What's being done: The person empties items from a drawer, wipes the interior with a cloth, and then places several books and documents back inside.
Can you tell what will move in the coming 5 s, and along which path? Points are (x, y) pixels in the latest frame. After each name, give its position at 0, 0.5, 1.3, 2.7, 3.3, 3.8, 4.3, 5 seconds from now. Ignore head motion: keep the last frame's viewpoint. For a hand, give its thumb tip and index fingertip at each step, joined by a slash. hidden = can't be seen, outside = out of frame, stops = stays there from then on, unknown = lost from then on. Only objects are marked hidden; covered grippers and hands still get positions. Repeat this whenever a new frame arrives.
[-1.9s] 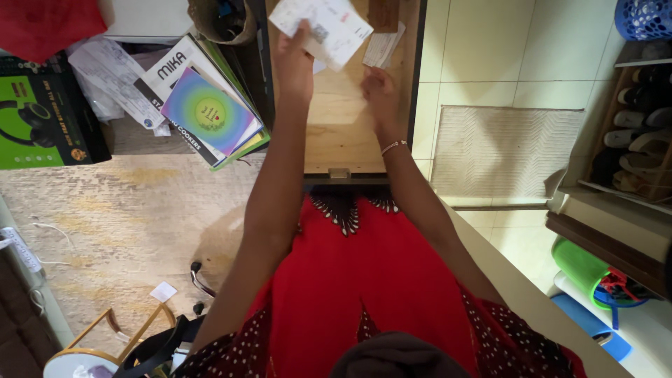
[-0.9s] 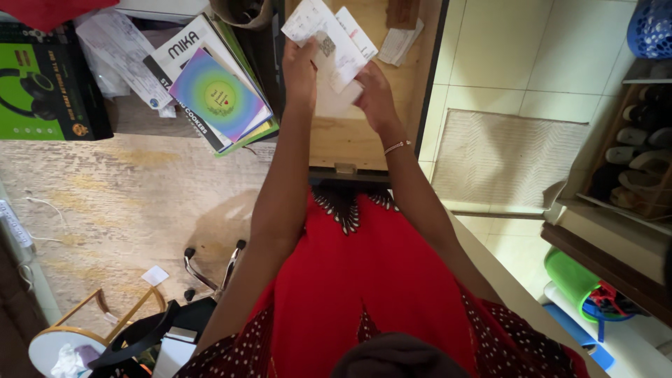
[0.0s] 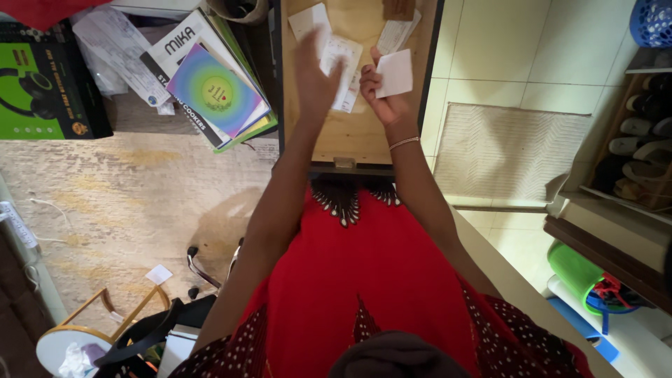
bunch of white receipts: (344, 71) (344, 71) (344, 71) (344, 71) (344, 71) (335, 76) (338, 62) (371, 73)
small folded white receipt: (394, 73) (361, 59) (362, 60) (336, 98) (344, 109) (343, 75) hidden hidden
left hand: (345, 66)/(322, 34) (350, 58)/(349, 56) (356, 65)/(357, 65) (330, 87)/(332, 58) (334, 97)/(338, 81) (330, 78)/(317, 62) (345, 77)/(331, 62) (321, 48)/(317, 29)
right hand: (383, 68)/(374, 53) (374, 68)/(372, 61) (353, 82)/(367, 72) (348, 100)/(347, 92) (353, 100)/(356, 81) (361, 85)/(366, 77) (350, 77)/(360, 66) (377, 81)/(379, 76)

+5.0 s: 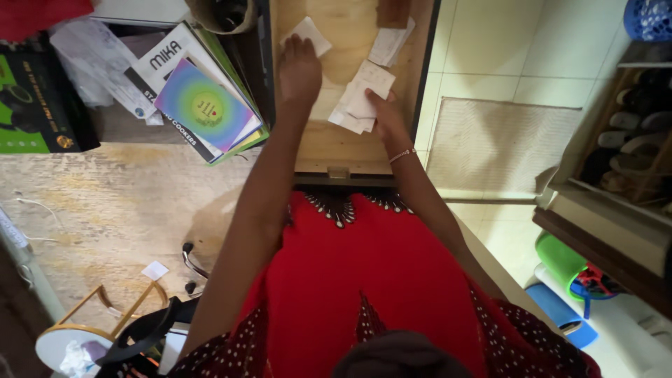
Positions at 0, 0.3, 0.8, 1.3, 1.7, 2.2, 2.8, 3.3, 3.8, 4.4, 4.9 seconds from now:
bunch of white receipts: (363, 97) (378, 94) (370, 115) (370, 120) (374, 118) (378, 106) (352, 101) (400, 31) outside outside outside
creased white paper slip: (390, 44) (390, 44) (390, 44) (390, 44) (390, 44) (403, 30) (410, 31) (398, 16) hidden hidden hidden
small brown wallet: (393, 13) (393, 13) (393, 13) (392, 11) (390, 46) (400, 50) (405, 59) (389, 41) outside outside hidden
left hand: (312, 59)/(307, 40) (364, 100)/(378, 89) (397, 31)/(375, 9) (394, 14)/(379, 10) (394, 50)/(376, 36) (401, 53)/(394, 39) (410, 52)/(402, 41) (401, 29)/(393, 10) outside outside (167, 70)/outside
right hand: (369, 90)/(371, 84) (388, 88)/(378, 82) (378, 107)/(373, 105) (378, 112)/(372, 109) (377, 111)/(372, 108) (374, 111)/(369, 108) (379, 103)/(373, 101) (413, 35)/(407, 26) outside outside outside

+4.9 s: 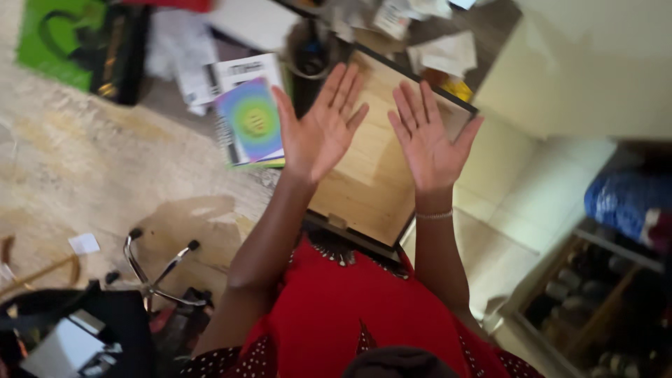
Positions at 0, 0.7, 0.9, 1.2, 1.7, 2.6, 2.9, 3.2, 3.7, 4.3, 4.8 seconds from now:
left hand: (271, 90)/(344, 65) outside outside outside outside outside outside outside outside outside outside
right hand: (485, 115)/(421, 83) (66, 282)/outside outside outside outside outside outside outside outside outside outside

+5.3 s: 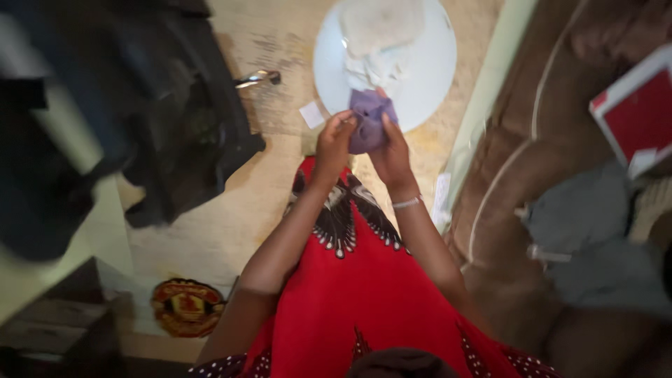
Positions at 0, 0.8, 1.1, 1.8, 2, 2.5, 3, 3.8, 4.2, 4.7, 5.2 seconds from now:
purple cloth: (370, 120) outside outside outside outside outside outside outside outside outside outside
left hand: (352, 122)/(357, 116) outside outside outside outside outside outside outside outside outside outside
right hand: (385, 119)/(378, 93) (182, 353)/(158, 335) outside outside outside outside outside outside outside outside outside

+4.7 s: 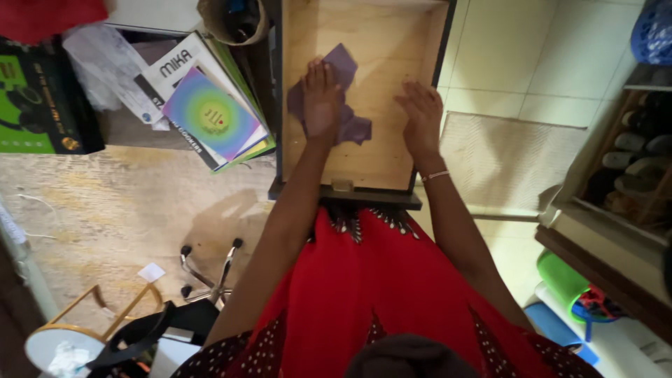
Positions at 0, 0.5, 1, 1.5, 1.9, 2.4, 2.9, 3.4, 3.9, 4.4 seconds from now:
purple cloth: (330, 94) (329, 94) (314, 114) (299, 57) (313, 54) (386, 49) (374, 120) (359, 70) (363, 54) (296, 79)
left hand: (337, 88)/(327, 67) (344, 102)/(339, 73) (319, 119)/(312, 94) (316, 61)/(306, 27) (334, 42)/(317, 15) (426, 33)/(429, 22) (395, 138)/(409, 126) (341, 67)/(338, 42) (372, 70)/(376, 41) (306, 85)/(304, 61)
right hand: (414, 110)/(398, 99) (424, 107)/(420, 71) (427, 112)/(424, 64) (426, 108)/(425, 69) (426, 103)/(432, 63) (431, 100)/(444, 62) (434, 108)/(445, 62) (431, 109)/(441, 67) stops

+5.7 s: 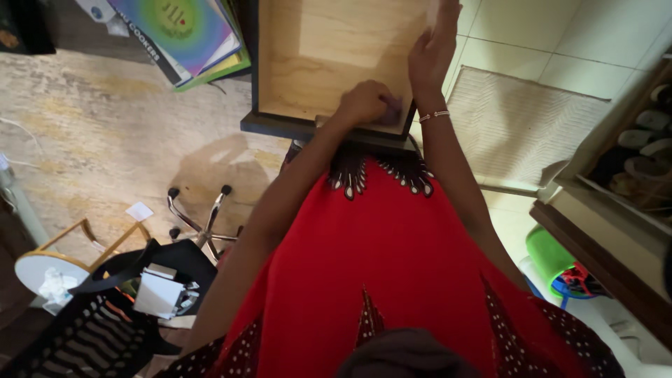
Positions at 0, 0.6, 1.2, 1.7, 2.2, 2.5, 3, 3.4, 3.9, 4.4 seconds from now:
purple cloth: (388, 108) (369, 66) (384, 66) outside outside outside outside (269, 13) (269, 90) (368, 115)
left hand: (386, 102)/(390, 100) (363, 68)/(362, 56) (399, 52)/(403, 33) outside outside outside outside (300, 55)/(296, 53) (295, 89)/(293, 81) (400, 86)/(396, 81)
right hand: (429, 30)/outside (423, 52)/(423, 6) (427, 48)/outside (430, 36)/outside (430, 38)/outside (429, 38)/outside (424, 39)/(430, 7) (425, 39)/(432, 4) (424, 40)/(427, 15) (420, 47)/(442, 14)

